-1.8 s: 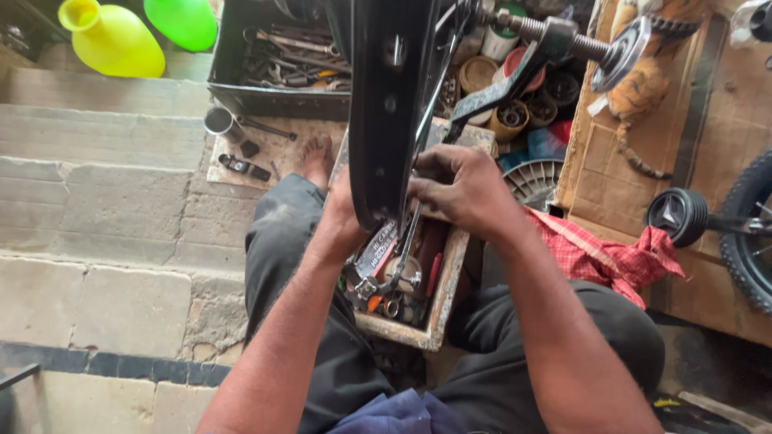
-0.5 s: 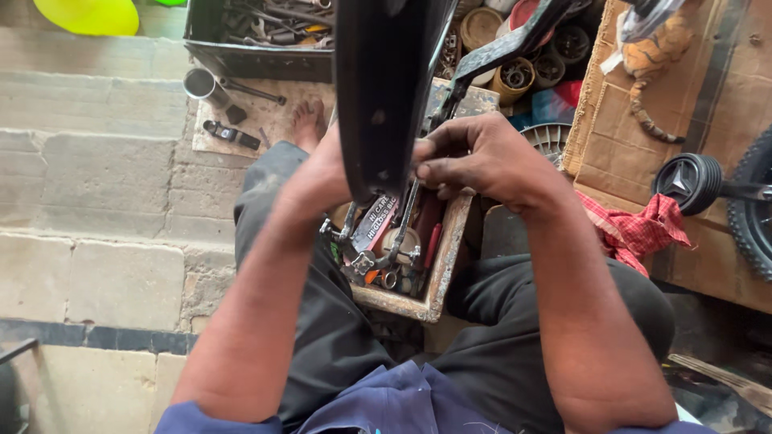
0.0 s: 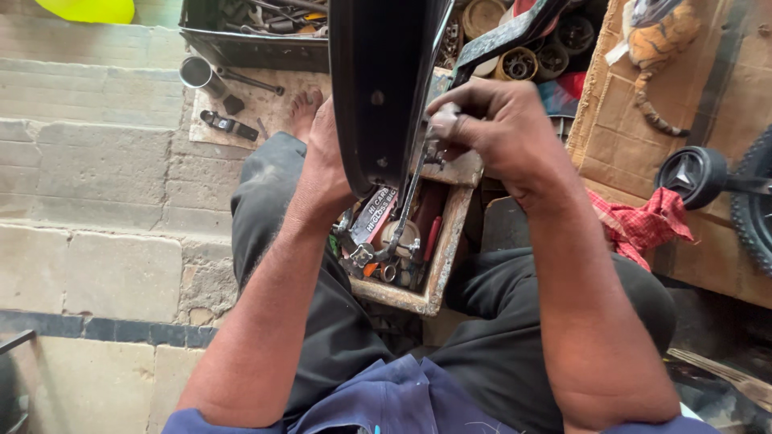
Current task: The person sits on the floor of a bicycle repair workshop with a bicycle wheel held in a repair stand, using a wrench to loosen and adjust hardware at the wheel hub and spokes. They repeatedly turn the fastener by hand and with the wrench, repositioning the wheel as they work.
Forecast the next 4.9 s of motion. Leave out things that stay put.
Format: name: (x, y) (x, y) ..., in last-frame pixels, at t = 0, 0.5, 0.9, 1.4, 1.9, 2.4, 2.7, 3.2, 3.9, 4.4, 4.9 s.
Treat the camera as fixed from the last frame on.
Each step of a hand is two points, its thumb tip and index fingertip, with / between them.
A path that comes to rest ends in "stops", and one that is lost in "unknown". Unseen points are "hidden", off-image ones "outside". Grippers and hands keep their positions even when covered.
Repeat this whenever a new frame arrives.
black spoked bicycle wheel rim: (384, 82) (364, 91) (362, 94) (390, 87) (389, 78) (374, 84) (382, 87) (357, 91) (358, 97) (369, 98) (395, 102)
small ring-shaped metal spoke wrench: (443, 121) (412, 131) (409, 134) (412, 129) (415, 124) (418, 119) (419, 130) (408, 137) (405, 123) (411, 134) (415, 123)
left hand: (406, 136)/(388, 100) (407, 145)/(390, 119) (401, 141)/(392, 122) (406, 150)/(401, 113) (411, 152)/(395, 114) (387, 110)/(387, 99) (410, 143)/(394, 114) (396, 136)/(390, 112) (399, 147)/(394, 120) (397, 156)/(388, 123) (402, 151)/(408, 129)
right hand: (429, 126)/(425, 116) (416, 124)/(412, 108) (404, 139)/(401, 115) (413, 149)/(411, 113) (403, 150)/(402, 128) (416, 120)/(415, 90) (417, 142)/(416, 123) (411, 145)/(406, 138) (407, 127)/(404, 100) (409, 149)/(407, 110) (402, 156)/(401, 135)

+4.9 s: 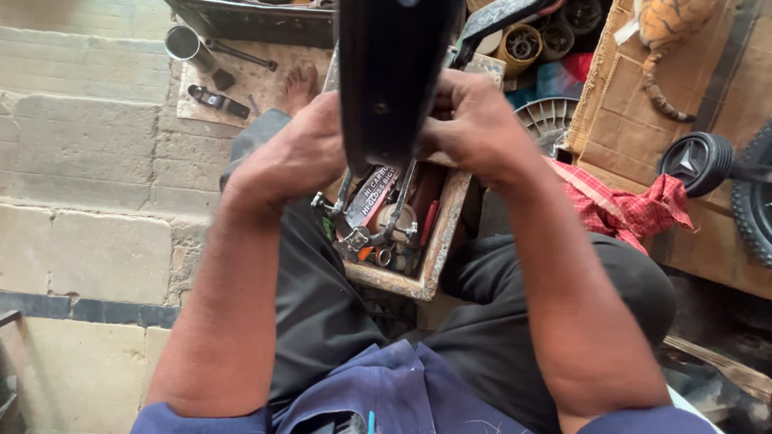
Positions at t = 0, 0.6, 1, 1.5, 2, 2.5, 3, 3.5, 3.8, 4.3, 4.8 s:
black spoked bicycle wheel rim: (393, 72) (347, 82) (355, 82) (372, 77) (368, 86) (378, 79) (368, 90) (369, 85) (357, 89) (347, 85) (340, 85)
small ring-shaped metal spoke wrench: (414, 99) (420, 85) (410, 110) (411, 116) (412, 123) (412, 125) (412, 127) (410, 136) (407, 118) (400, 113) (395, 115)
left hand: (400, 126)/(406, 104) (381, 106)/(372, 87) (407, 132)/(391, 87) (416, 126)/(416, 110) (412, 125)/(404, 101) (414, 131)/(403, 105) (418, 131)/(417, 114) (423, 123)/(406, 112) (410, 131)/(400, 86) (394, 111)/(387, 75) (387, 101)/(388, 81)
right hand: (400, 133)/(398, 111) (414, 103)/(415, 76) (416, 127)/(417, 112) (413, 149)/(395, 106) (403, 134)/(397, 109) (404, 139)/(391, 112) (406, 138)/(404, 119) (411, 138)/(408, 116) (414, 115)/(410, 108) (405, 103)/(402, 84) (395, 119)/(388, 98)

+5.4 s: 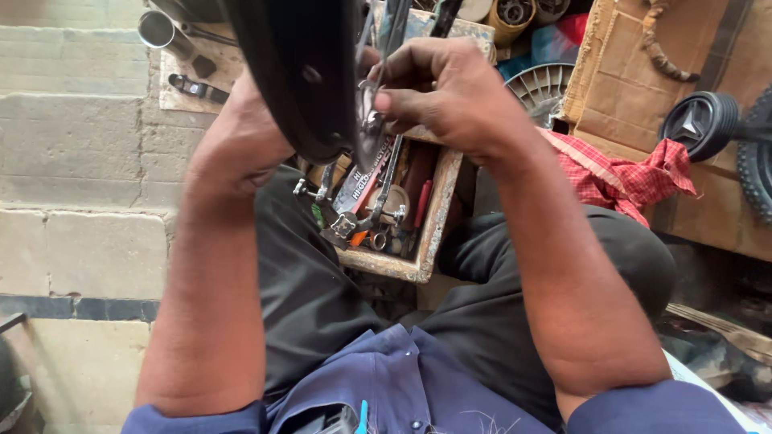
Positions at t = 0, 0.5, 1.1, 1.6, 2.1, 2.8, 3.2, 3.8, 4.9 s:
black spoked bicycle wheel rim: (309, 70) (296, 66) (304, 70) (300, 75) (316, 75) (321, 75) (299, 78) (306, 81) (341, 71)
small ring-shaped metal spoke wrench: (369, 101) (367, 95) (382, 88) (375, 104) (385, 108) (383, 110) (376, 105) (380, 61) hidden
left hand: (354, 96)/(357, 72) (346, 87)/(343, 57) (372, 70)/(372, 59) (372, 67)/(362, 66) (382, 85)/(379, 76) (390, 85)/(377, 64) (368, 113)/(365, 89) (356, 77)/(345, 55) (379, 108)/(367, 85)
right hand: (379, 103)/(380, 84) (378, 92)/(376, 67) (388, 94)/(389, 59) (371, 99)/(370, 67) (375, 94)/(368, 75) (379, 119)/(362, 62) (367, 106)/(372, 86) (389, 68)/(388, 48) (375, 105)/(368, 75)

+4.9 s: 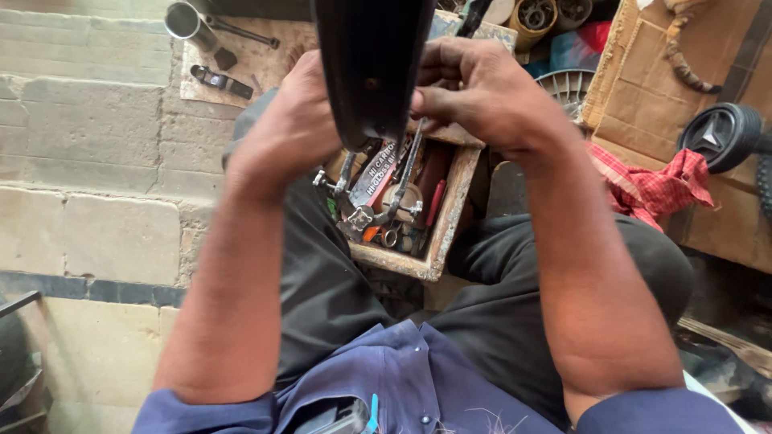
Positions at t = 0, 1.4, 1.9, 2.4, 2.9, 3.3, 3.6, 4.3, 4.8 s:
black spoked bicycle wheel rim: (372, 65) (333, 56) (323, 58) (321, 66) (325, 66) (321, 63) (329, 57) (319, 47) (306, 55)
small ring-shaped metal spoke wrench: hidden (400, 107) (403, 97) (399, 91) (393, 85) (393, 83) (396, 106) (400, 106) (388, 92)
left hand: (407, 103)/(396, 80) (407, 77)/(400, 73) (408, 81)/(392, 67) (402, 61)/(388, 64) (392, 47)/(386, 33) (376, 51)/(382, 58) (404, 71)/(394, 69) (403, 74)/(379, 76) (398, 83)/(386, 59)
right hand: (401, 101)/(395, 71) (411, 117)/(400, 71) (401, 111)/(386, 76) (408, 101)/(407, 86) (408, 76)/(408, 58) (403, 93)/(398, 72) (403, 111)/(395, 66) (396, 112)/(392, 92) (394, 106)/(388, 80)

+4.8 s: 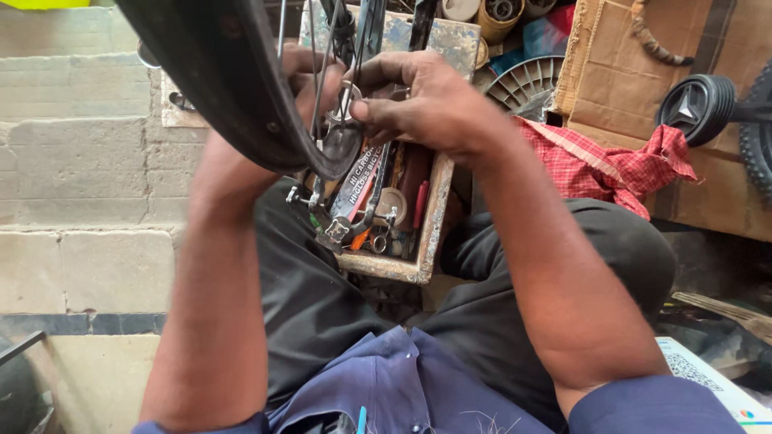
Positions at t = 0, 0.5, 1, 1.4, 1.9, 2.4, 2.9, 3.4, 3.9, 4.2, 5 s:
small ring-shaped metal spoke wrench: (346, 101) (359, 91) (347, 109) (372, 53) (350, 96) (344, 102) (335, 106) (345, 101) (358, 94) (356, 104) (352, 98)
left hand: (353, 93)/(339, 69) (340, 75)/(341, 61) (329, 80)/(326, 69) (313, 63)/(304, 24) (327, 69)/(333, 73) (346, 92)/(340, 71) (337, 88)/(338, 74) (322, 69)/(319, 50) (321, 69)/(336, 48) (337, 73)/(343, 70) (347, 72)/(345, 74)
right hand: (353, 116)/(347, 89) (363, 91)/(365, 71) (352, 118)/(348, 93) (368, 63)/(368, 33) (360, 98)/(354, 77) (351, 108)/(349, 68) (347, 110)/(351, 86) (363, 90)/(357, 81) (366, 96)/(354, 73) (355, 94)/(354, 80) (361, 107)/(353, 83)

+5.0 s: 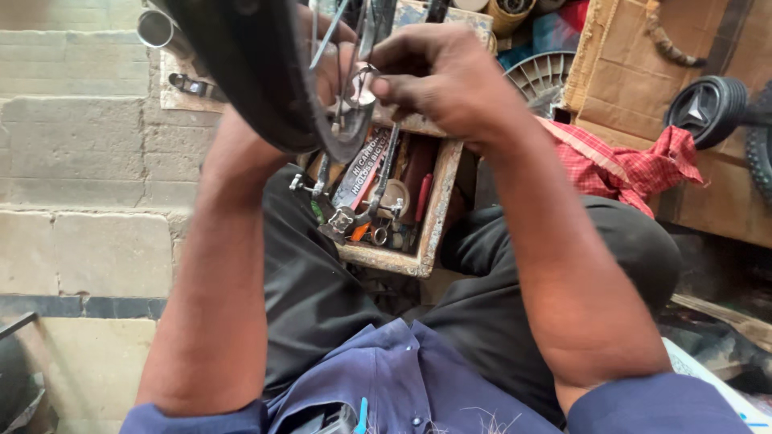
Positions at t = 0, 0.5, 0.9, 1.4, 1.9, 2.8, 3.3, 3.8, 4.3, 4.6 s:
black spoked bicycle wheel rim: (268, 68) (293, 59) (278, 62) (268, 63) (285, 65) (270, 64) (292, 67) (277, 67) (285, 67) (295, 69)
small ring-shaped metal spoke wrench: (363, 84) (363, 90) (366, 84) (369, 85) (388, 53) (356, 87) (385, 37) (366, 77) (367, 88) (369, 81)
left hand: (361, 56)/(359, 58) (378, 72)/(357, 57) (364, 64)/(359, 39) (371, 84)/(381, 54) (354, 51)/(350, 48) (351, 75)/(357, 59) (326, 39)/(353, 53) (339, 38)/(353, 42) (372, 75)/(367, 70) (345, 66)/(341, 66)
right hand: (372, 94)/(364, 68) (375, 101)/(372, 83) (374, 82)/(370, 72) (383, 93)/(402, 82) (390, 59)/(392, 36) (370, 87)/(376, 81) (389, 46)/(391, 37) (380, 94)/(372, 65) (377, 102)/(378, 83) (371, 83)/(372, 69)

